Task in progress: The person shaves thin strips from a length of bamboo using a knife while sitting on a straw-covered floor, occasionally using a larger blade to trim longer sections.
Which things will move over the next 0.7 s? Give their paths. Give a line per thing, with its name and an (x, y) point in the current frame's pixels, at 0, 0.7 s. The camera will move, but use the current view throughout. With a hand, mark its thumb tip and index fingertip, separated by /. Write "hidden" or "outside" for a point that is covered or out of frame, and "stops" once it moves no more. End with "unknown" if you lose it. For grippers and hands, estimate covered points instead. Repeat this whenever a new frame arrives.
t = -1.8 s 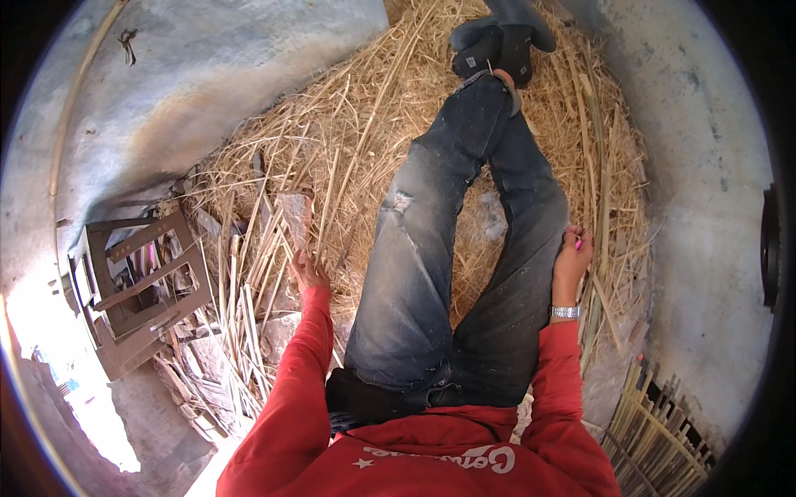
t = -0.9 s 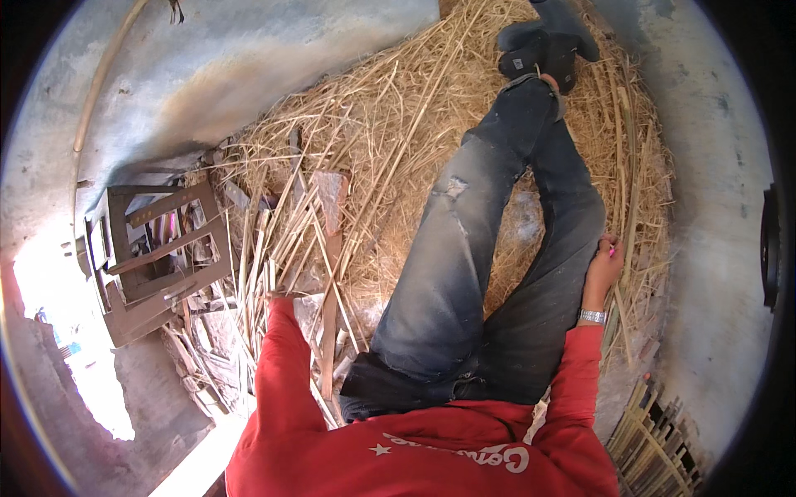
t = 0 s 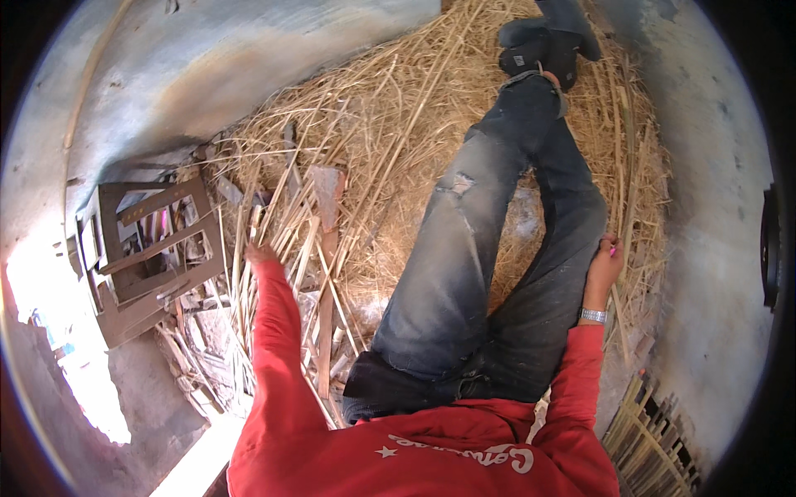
left hand: (261, 244)/(248, 241) (239, 253)/(237, 249)

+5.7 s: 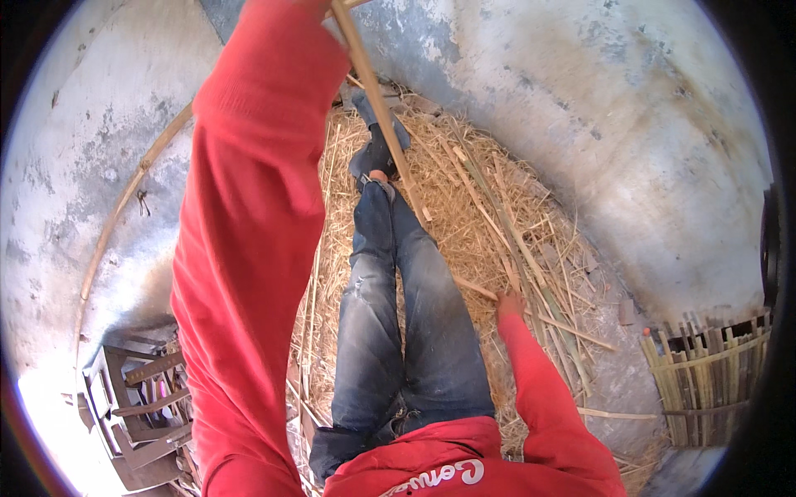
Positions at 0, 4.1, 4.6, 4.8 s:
long flat pale bamboo strip: (371, 87) hidden hidden (402, 185)
large dark machete: hidden (557, 285) (489, 312) (489, 312)
right hand: (500, 303)/(497, 295) (565, 303)/(564, 294) (501, 384)/(526, 366) (489, 367)/(505, 353)

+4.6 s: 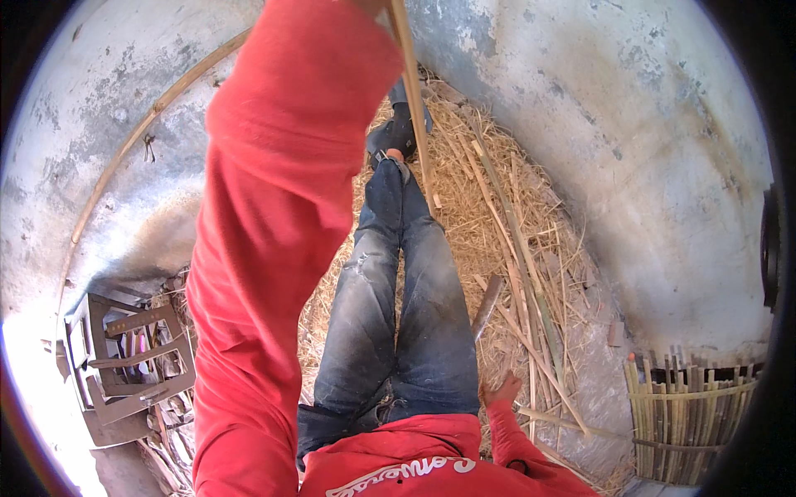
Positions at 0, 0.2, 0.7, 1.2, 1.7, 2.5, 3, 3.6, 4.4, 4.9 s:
long flat pale bamboo strip: hidden (457, 153) (426, 58) (390, 38) (511, 98) (627, 109) (596, 126) (581, 96) (561, 66) outside
large dark machete: (485, 311) (485, 311) (485, 311) (487, 319) (506, 333) (545, 268) (525, 300) (513, 299) (510, 315) (509, 332)
right hand: (485, 384)/(512, 370) (477, 365)/(494, 354) (463, 344)/(478, 339) (472, 359)/(484, 343) (511, 370)/(521, 368) (544, 287)/(525, 308) (523, 320)/(518, 332) (500, 330)/(493, 344) (488, 344)/(484, 355) (487, 362)/(484, 371)

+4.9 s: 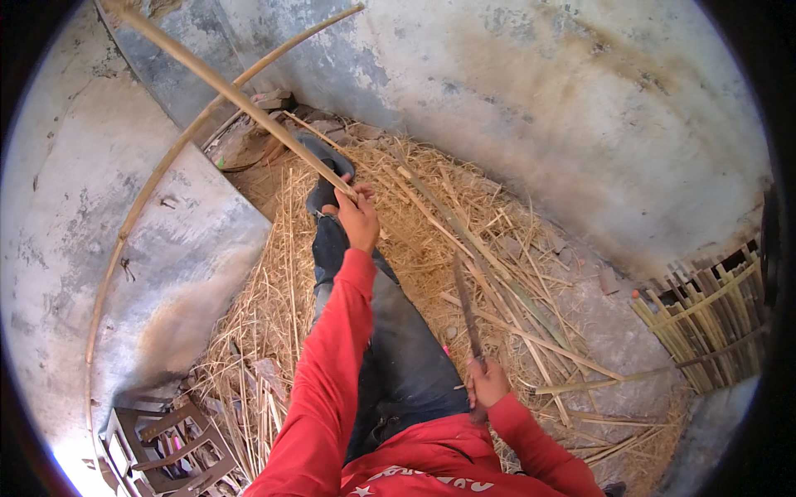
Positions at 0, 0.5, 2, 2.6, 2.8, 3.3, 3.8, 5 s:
long flat pale bamboo strip: (236, 97) (168, 98) (329, 164) hidden hidden hidden (362, 212) (364, 208)
large dark machete: (471, 329) (464, 327) (449, 312) (478, 197) (475, 210) (450, 247) (422, 278) (430, 259)
left hand: (366, 191)/(346, 172) (242, 26)/(258, 12) (283, 81)/(304, 102) (296, 82)/(328, 119) (295, 87)/(328, 121) (297, 91)/(328, 124) (292, 93)/(324, 126) (280, 92)/(315, 125)
right hand: (468, 362)/(470, 371) (465, 359)/(468, 370) (451, 346)/(453, 352) (483, 249)/(485, 256) (456, 271)/(456, 276) (452, 280)/(451, 292) (428, 299)/(431, 313) (443, 279)/(446, 300)

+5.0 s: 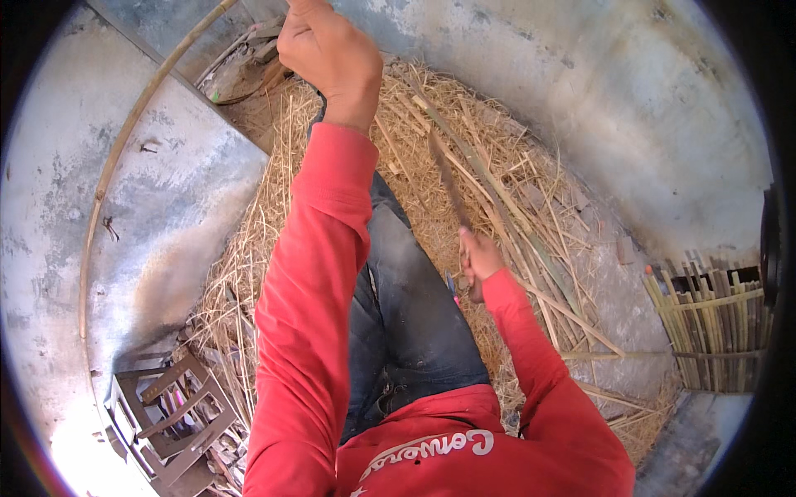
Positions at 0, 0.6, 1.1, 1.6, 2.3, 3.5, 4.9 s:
small knife with pink handle: (454, 293) (454, 293) hidden hidden hidden hidden (386, 302)
long flat pale bamboo strip: (387, 139) (389, 143) (391, 147) (400, 148) (252, 122) (351, 317) (319, 300)
large dark machete: (455, 205) (456, 218) (444, 241) (446, 249) (536, 282) (584, 363) (584, 363)
left hand: outside/(321, 27) outside/(356, 18) outside/(333, 29) outside/(354, 23) (154, 101)/(221, 93) (229, 355)/(238, 343) (316, 310)/(311, 315)
right hand: (464, 226)/(465, 250) (469, 229)/(467, 252) (459, 263)/(456, 282) (458, 270)/(460, 284) (539, 287)/(542, 292) (461, 298)/(466, 292) (380, 298)/(376, 275)

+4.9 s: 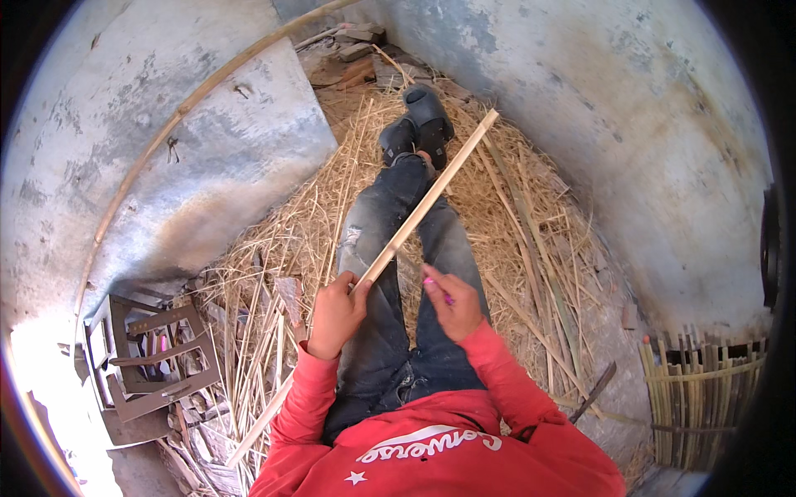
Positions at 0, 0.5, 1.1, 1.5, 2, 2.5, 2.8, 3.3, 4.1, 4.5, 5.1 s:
small knife with pink handle: (437, 290) (384, 291) (402, 231) (401, 236) (410, 201) (390, 266) (413, 220) (511, 168) (445, 189) (406, 246) (447, 162)
long flat pale bamboo strip: (371, 276) (374, 278) (361, 291) (357, 303) (358, 308) (356, 312) (356, 308) (346, 322) (348, 305) (352, 301) (354, 295)
left hand: (366, 284)/(357, 288) (370, 297)/(362, 292) (357, 311)/(351, 307) (352, 330)/(341, 333) (340, 344)/(333, 346) (344, 344)/(332, 353) (338, 349)/(327, 357) (322, 378)/(314, 386) (323, 347)/(311, 358) (336, 335)/(324, 347) (334, 329)/(321, 338)
right hand: (428, 287)/(429, 267) (382, 299)/(398, 307) (406, 238)/(424, 246) (405, 241)/(425, 249) (417, 220)/(426, 227) (390, 281)/(408, 286) (417, 227)/(435, 237) (507, 167)/(509, 187) (454, 194)/(457, 212) (416, 245)/(426, 265) (459, 168)/(458, 184)

